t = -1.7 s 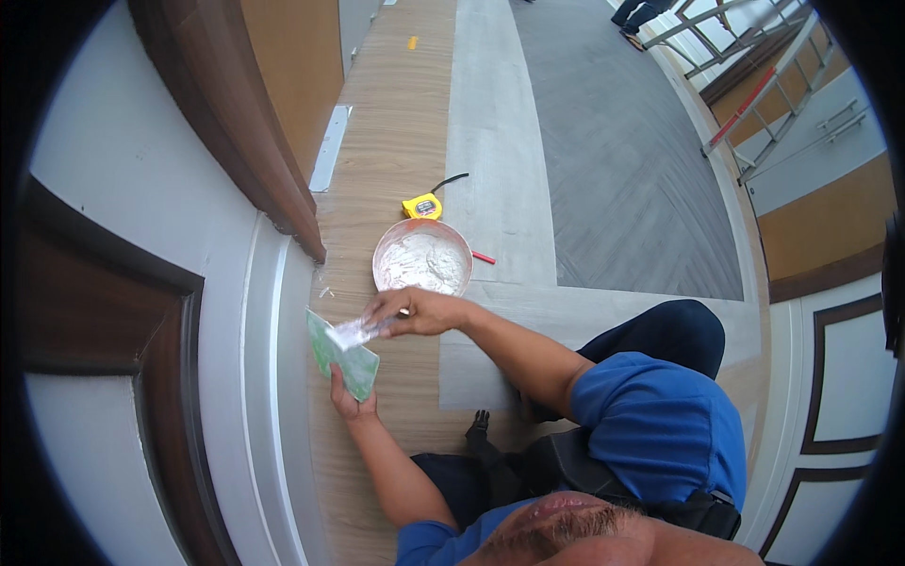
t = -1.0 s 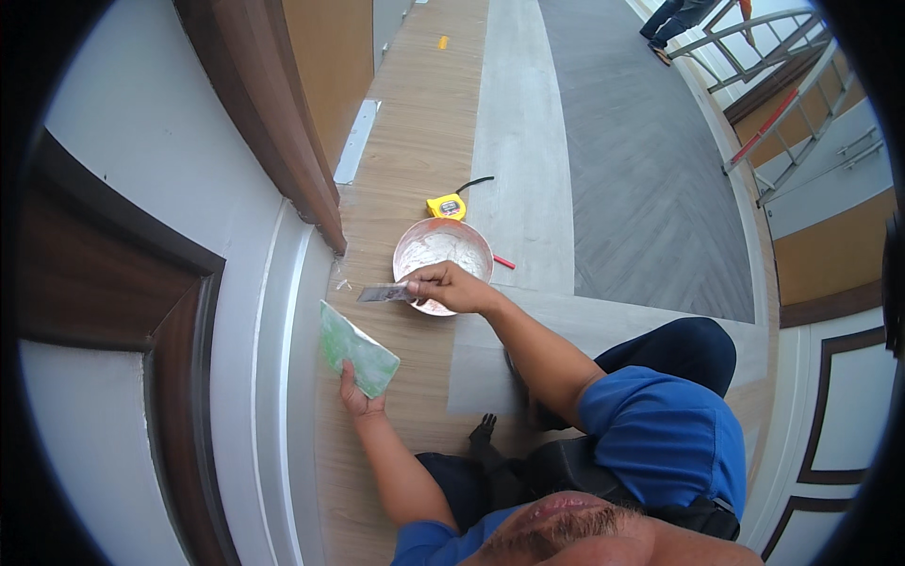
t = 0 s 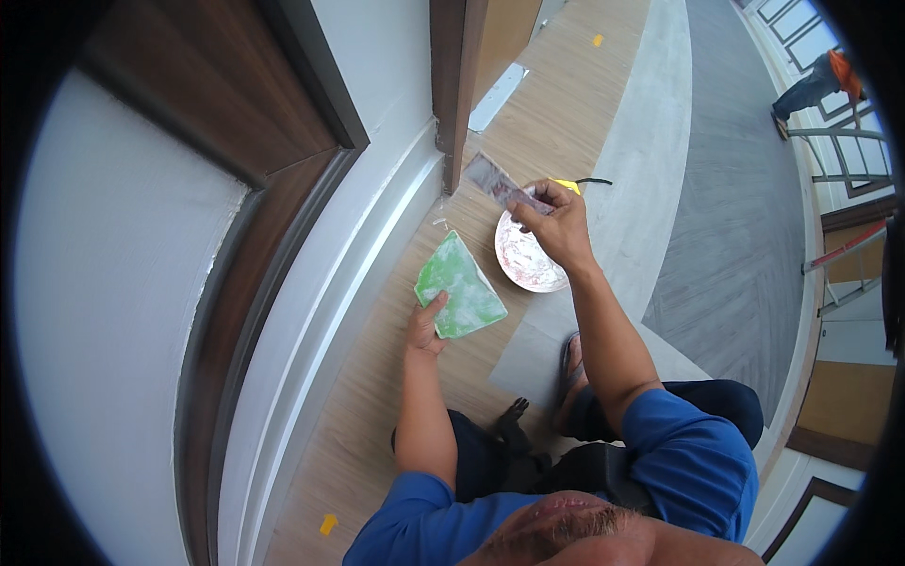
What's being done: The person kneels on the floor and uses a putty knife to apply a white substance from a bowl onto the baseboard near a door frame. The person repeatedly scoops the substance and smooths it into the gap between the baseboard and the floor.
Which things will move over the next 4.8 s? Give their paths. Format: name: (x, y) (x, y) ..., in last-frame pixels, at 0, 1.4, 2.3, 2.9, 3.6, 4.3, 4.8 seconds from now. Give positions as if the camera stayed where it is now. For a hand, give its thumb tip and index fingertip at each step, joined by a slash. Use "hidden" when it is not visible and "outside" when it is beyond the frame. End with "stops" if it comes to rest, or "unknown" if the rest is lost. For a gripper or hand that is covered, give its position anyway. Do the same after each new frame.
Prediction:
metal putty knife: (501, 185) (461, 161) (461, 173) (452, 168) (455, 149) (456, 150) (454, 161)
right hand: (512, 207)/(518, 202) (464, 176)/(458, 164) (475, 173)/(470, 181) (467, 161)/(463, 172) (467, 143)/(463, 151) (466, 143)/(462, 151) (462, 154)/(460, 164)

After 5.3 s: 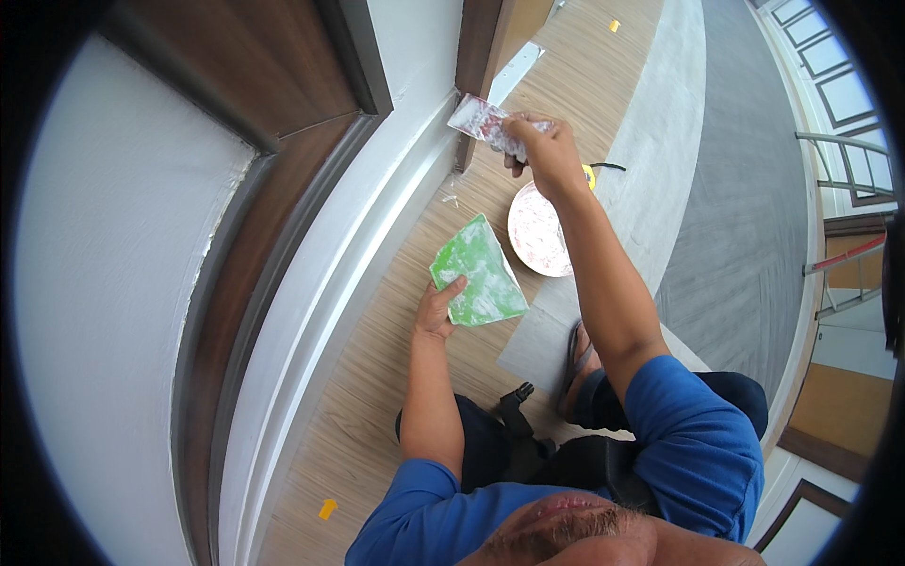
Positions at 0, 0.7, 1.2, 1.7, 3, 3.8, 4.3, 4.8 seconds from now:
metal putty knife: (488, 125) (484, 132) (471, 133) (467, 142) (477, 160) (474, 148) (485, 175) (507, 235)
right hand: (505, 124)/(500, 134) (492, 160)/(488, 134) (472, 158)/(478, 127) (468, 159)/(472, 134) (484, 176)/(484, 159) (485, 166)/(481, 145) (502, 187)/(493, 175) (527, 254)/(510, 232)

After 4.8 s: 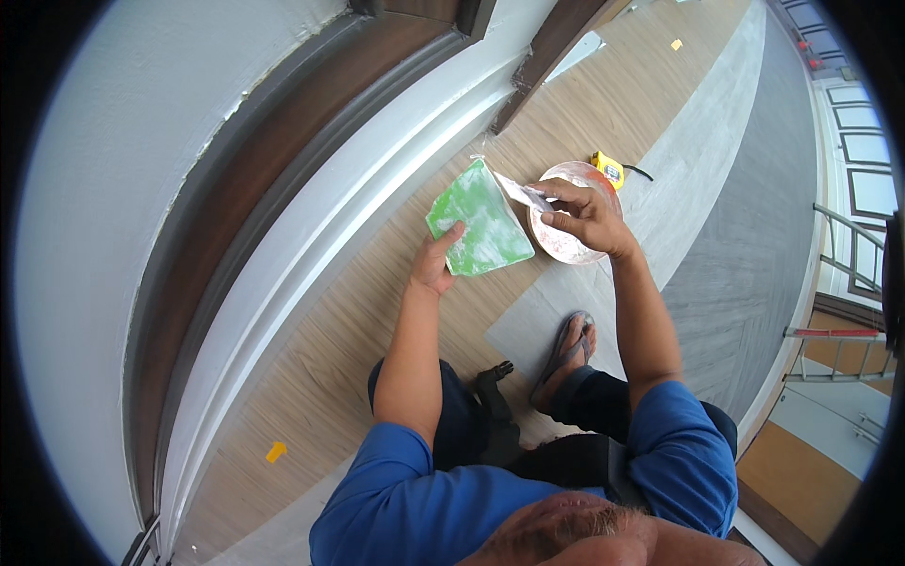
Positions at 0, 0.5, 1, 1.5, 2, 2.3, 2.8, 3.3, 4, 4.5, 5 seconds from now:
metal putty knife: (527, 195) (529, 229) (632, 231) (598, 247) (570, 251) (560, 254) (582, 237) (576, 242) (598, 212) (587, 198) (510, 160)
green plastic scraper board: (479, 221) (477, 220) (497, 234) (484, 252) (497, 252) (502, 243) (509, 234) (525, 240) (537, 216) (534, 226) (539, 228)
left hand: (461, 223)/(468, 210) (455, 223)/(461, 208) (466, 243)/(470, 221) (451, 253)/(453, 239) (456, 252)/(460, 237) (459, 247)/(460, 231) (466, 238)/(464, 221) (486, 246)/(482, 226) (503, 223)/(495, 208) (498, 238)/(459, 226) (298, 335)/(273, 332)
right hand: (544, 219)/(531, 193) (543, 250)/(529, 228) (646, 236)/(636, 234) (608, 259)/(605, 259) (576, 262)/(577, 255) (571, 267)/(571, 257) (594, 240)/(591, 236) (590, 246)/(586, 243) (615, 220)/(608, 220) (608, 202)/(604, 200) (538, 174)/(520, 161)

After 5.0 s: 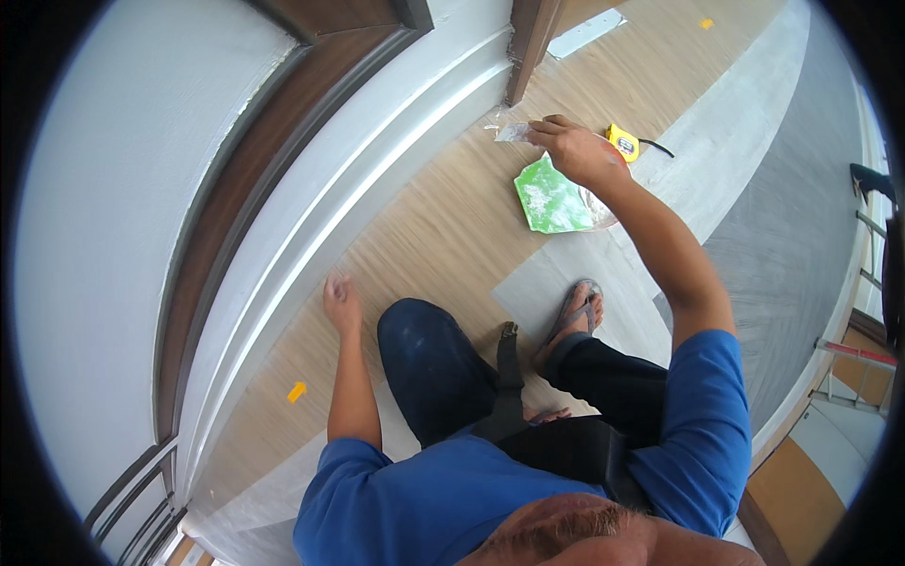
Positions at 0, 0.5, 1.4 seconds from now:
metal putty knife: (522, 133) (510, 118) (506, 121)
left hand: (350, 278)/(333, 274) (364, 314)/(341, 325) (366, 310)/(343, 322)
right hand: (552, 146)/(533, 134) (535, 130)/(517, 120) (523, 130)/(517, 130)

